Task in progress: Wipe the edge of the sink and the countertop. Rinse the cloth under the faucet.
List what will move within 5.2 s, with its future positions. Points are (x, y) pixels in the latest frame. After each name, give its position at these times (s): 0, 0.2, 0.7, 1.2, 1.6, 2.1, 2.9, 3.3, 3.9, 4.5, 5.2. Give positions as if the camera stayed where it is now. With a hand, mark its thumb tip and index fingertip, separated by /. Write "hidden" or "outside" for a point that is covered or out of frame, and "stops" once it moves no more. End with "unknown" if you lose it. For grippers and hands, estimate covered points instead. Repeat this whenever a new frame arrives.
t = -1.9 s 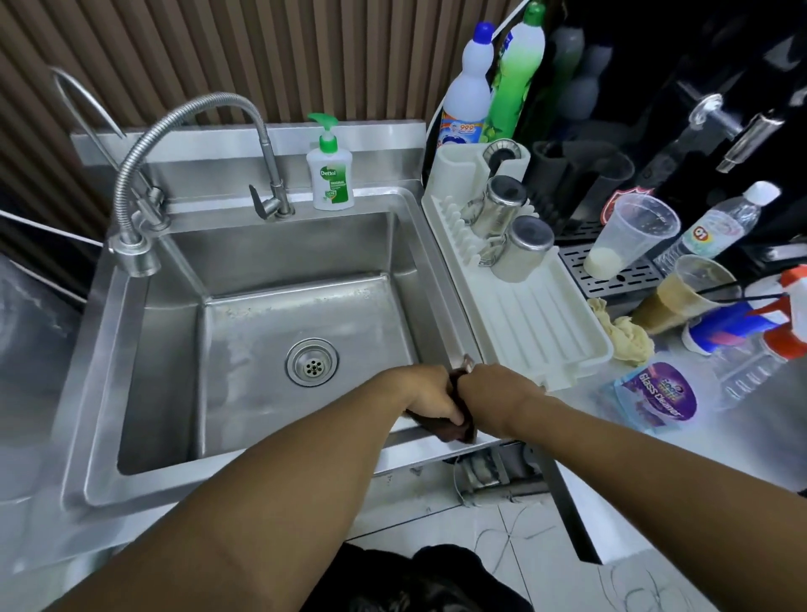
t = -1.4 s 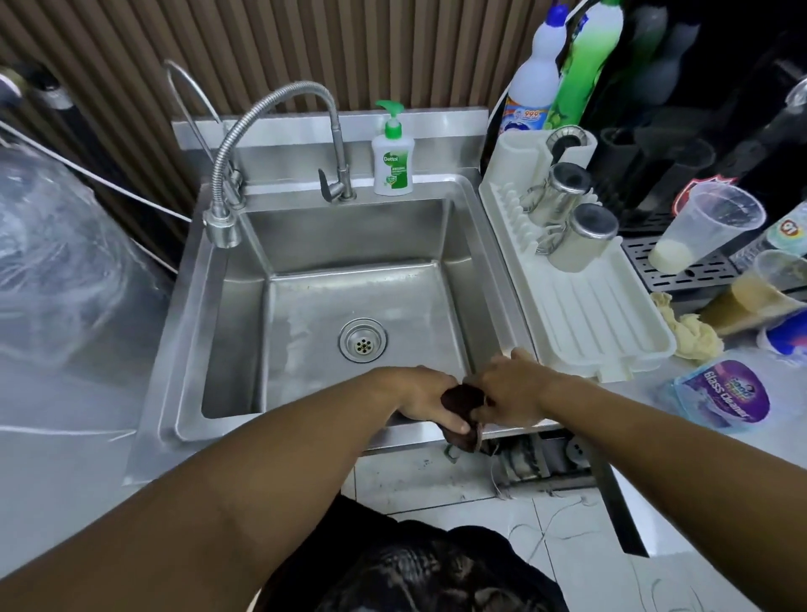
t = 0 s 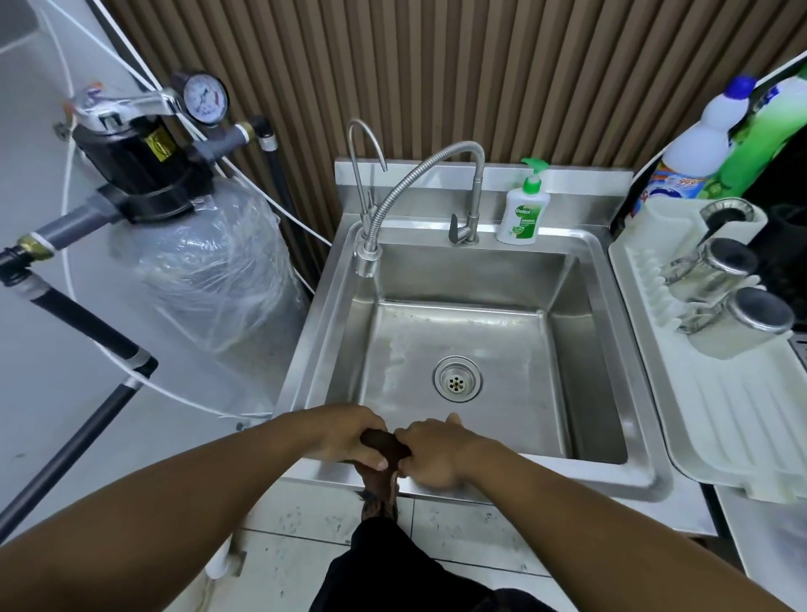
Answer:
dark brown cloth: (381, 457) (369, 441) (405, 337) (422, 290) (453, 303) (514, 332) (489, 363) (484, 352) (475, 353) (476, 344) (470, 350)
flexible metal faucet spout: (411, 174) (411, 174) (411, 174) (411, 174) (420, 172) (474, 193) (509, 205) stops
left hand: (386, 463)/(381, 452) (366, 426)/(368, 432) (407, 332)/(404, 323) (401, 275)/(391, 270) (380, 224)/(372, 247) (463, 260)/(444, 281) (469, 213)/(453, 213) (455, 215)/(454, 236) (472, 306)/(485, 338) (473, 334)/(471, 326) (460, 338)/(473, 334)
right hand: (400, 458)/(406, 456) (394, 437)/(393, 449) (421, 340)/(426, 338) (428, 294)/(430, 295) (470, 303)/(454, 298) (531, 331)/(516, 326) (506, 369)/(485, 358) (502, 361)/(483, 343) (491, 351)/(478, 334) (495, 331)/(488, 331) (480, 344)/(473, 337)

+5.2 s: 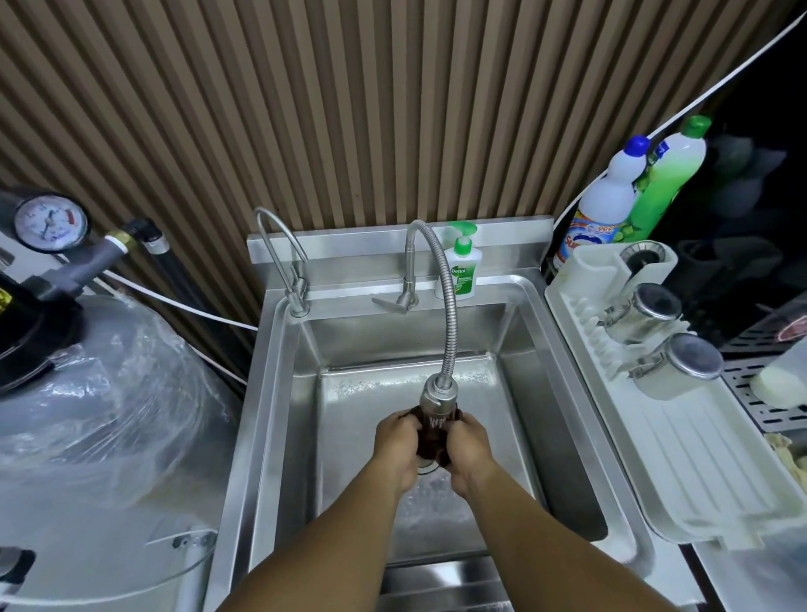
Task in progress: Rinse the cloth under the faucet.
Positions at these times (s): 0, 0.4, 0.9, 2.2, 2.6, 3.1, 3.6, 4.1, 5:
dark brown cloth: (432, 439) (439, 442) (438, 442) (433, 441) (432, 441) (433, 448) (432, 453) (436, 439) (432, 464)
left hand: (420, 429)/(432, 420) (440, 411)/(448, 427) (436, 426)/(437, 420) (435, 413)/(446, 422) (432, 407)/(445, 426) (444, 408)/(443, 425) (440, 415)/(443, 432) (437, 419)/(438, 418) (443, 421)/(449, 434)
right hand: (442, 430)/(433, 422) (442, 411)/(430, 432) (453, 425)/(445, 420) (433, 409)/(441, 417) (448, 405)/(439, 419) (437, 415)/(433, 427) (433, 424)/(427, 427) (449, 421)/(443, 420) (435, 425)/(423, 436)

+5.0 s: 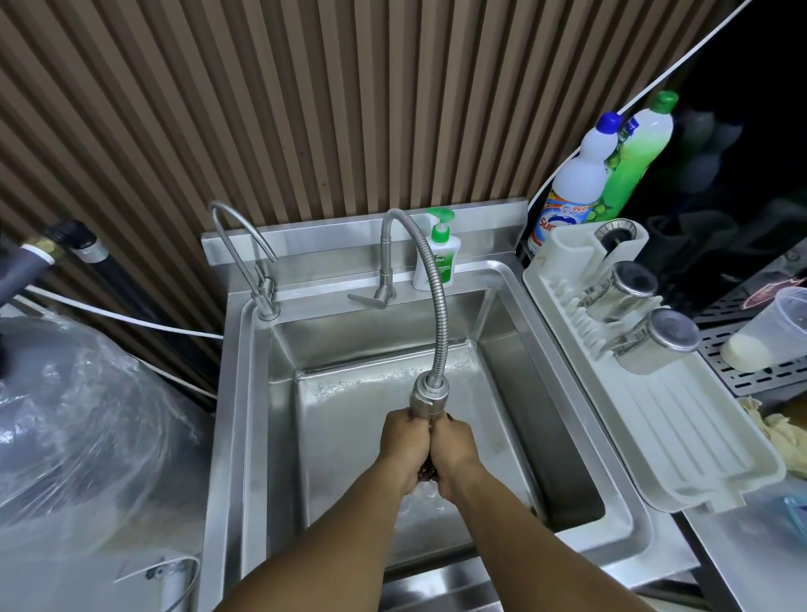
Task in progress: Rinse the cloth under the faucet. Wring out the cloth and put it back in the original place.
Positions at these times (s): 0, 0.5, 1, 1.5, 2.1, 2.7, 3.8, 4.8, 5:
dark brown cloth: (427, 464) (428, 441) (429, 442) (426, 451) (425, 460) (416, 436) (434, 453) (407, 478) (409, 492)
left hand: (435, 418)/(443, 431) (433, 417)/(434, 417) (424, 413)/(431, 425) (427, 413)/(436, 428) (432, 414)/(438, 429) (374, 328)/(369, 331) (368, 387)/(375, 362) (383, 478)/(384, 464) (394, 459)/(389, 449)
right hand: (427, 423)/(415, 436) (434, 419)/(423, 420) (441, 427)/(428, 422) (427, 414)/(425, 426) (422, 420)/(415, 428) (423, 404)/(413, 419) (441, 440)/(432, 440) (409, 456)/(404, 458) (367, 512)/(362, 505)

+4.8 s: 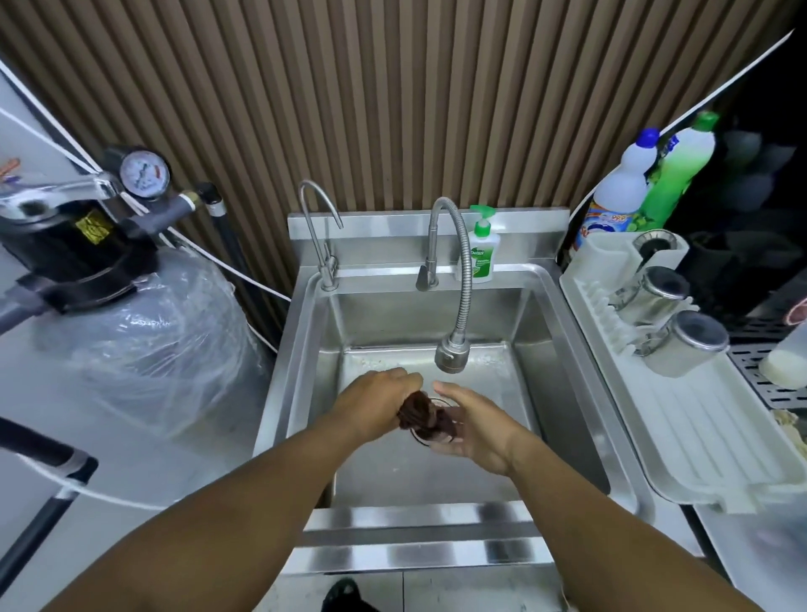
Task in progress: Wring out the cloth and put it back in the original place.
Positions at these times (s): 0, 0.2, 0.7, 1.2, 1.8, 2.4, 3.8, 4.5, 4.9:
dark brown cloth: (422, 414) (423, 424) (404, 417) (412, 409) (418, 443) (408, 423) hidden hidden hidden
left hand: (403, 415)/(405, 401) (414, 398)/(411, 390) (388, 404)/(390, 406) (392, 408)/(399, 397) (402, 400)/(407, 396) (392, 420)/(388, 421) (395, 406)/(398, 402) (395, 437)/(389, 434) (396, 450)/(394, 437)
right hand: (426, 389)/(423, 399) (385, 424)/(382, 429) (404, 418)/(408, 424) (394, 429)/(406, 424) (380, 435)/(389, 433) (420, 420)/(418, 421) (390, 439)/(406, 436) (419, 420)/(421, 416) (423, 458)/(428, 442)

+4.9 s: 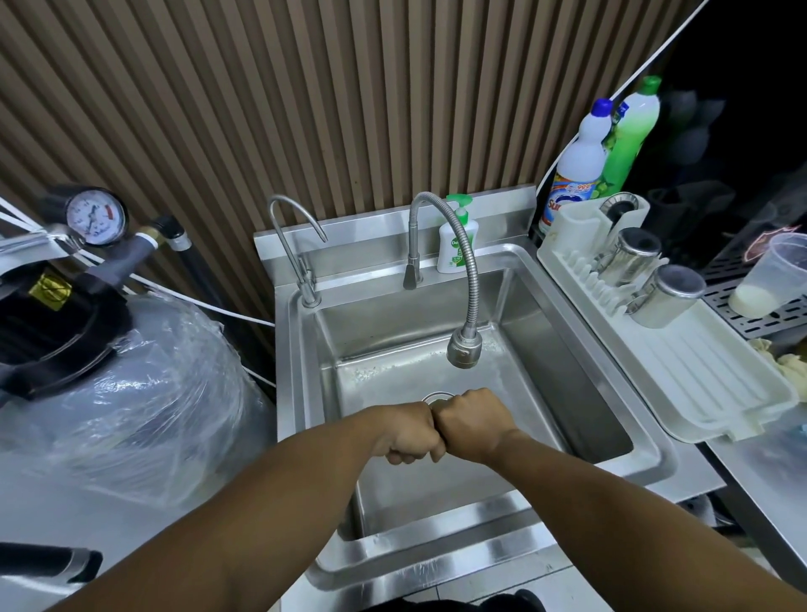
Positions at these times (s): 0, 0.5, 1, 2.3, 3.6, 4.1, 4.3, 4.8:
dark brown cloth: hidden (432, 411) (432, 404) (426, 369) (398, 320) (400, 325) (404, 319) (428, 301)
left hand: (431, 458)/(427, 446) (431, 457)/(426, 437) (439, 421)/(434, 416) (416, 351)/(411, 337) (370, 267)/(371, 275) (377, 296)/(371, 288) (374, 294)/(364, 300) (391, 280)/(393, 268)
right hand: (458, 458)/(462, 442) (460, 443)/(463, 431) (441, 420)/(451, 410) (441, 356)/(439, 354) (452, 282)/(430, 278) (450, 302)/(441, 273) (457, 290)/(437, 293) (472, 269)/(457, 273)

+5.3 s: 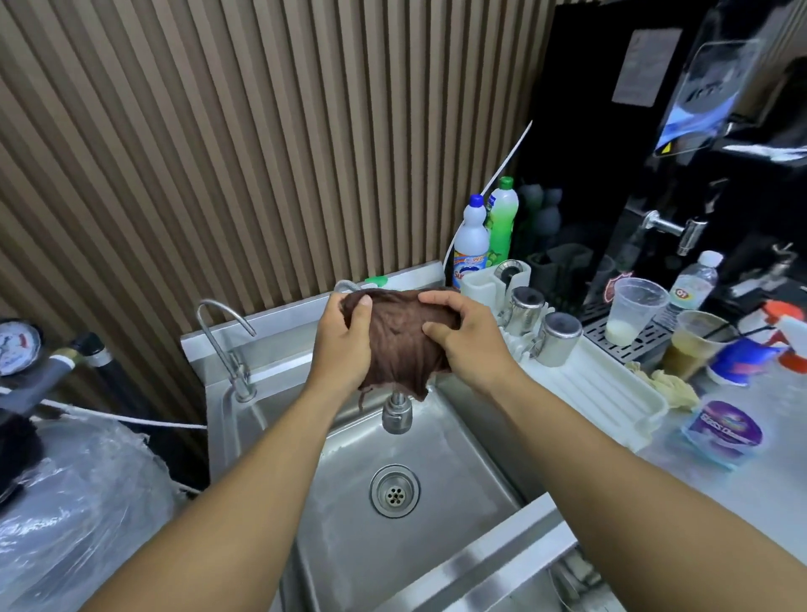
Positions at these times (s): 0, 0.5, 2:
dark brown cloth: (400, 338) (529, 345) (605, 392)
left hand: (362, 295)/(369, 301) (490, 310)/(492, 306) (597, 396)/(580, 381)
right hand: (425, 326)/(417, 299) (576, 336)/(565, 313) (631, 394)/(612, 386)

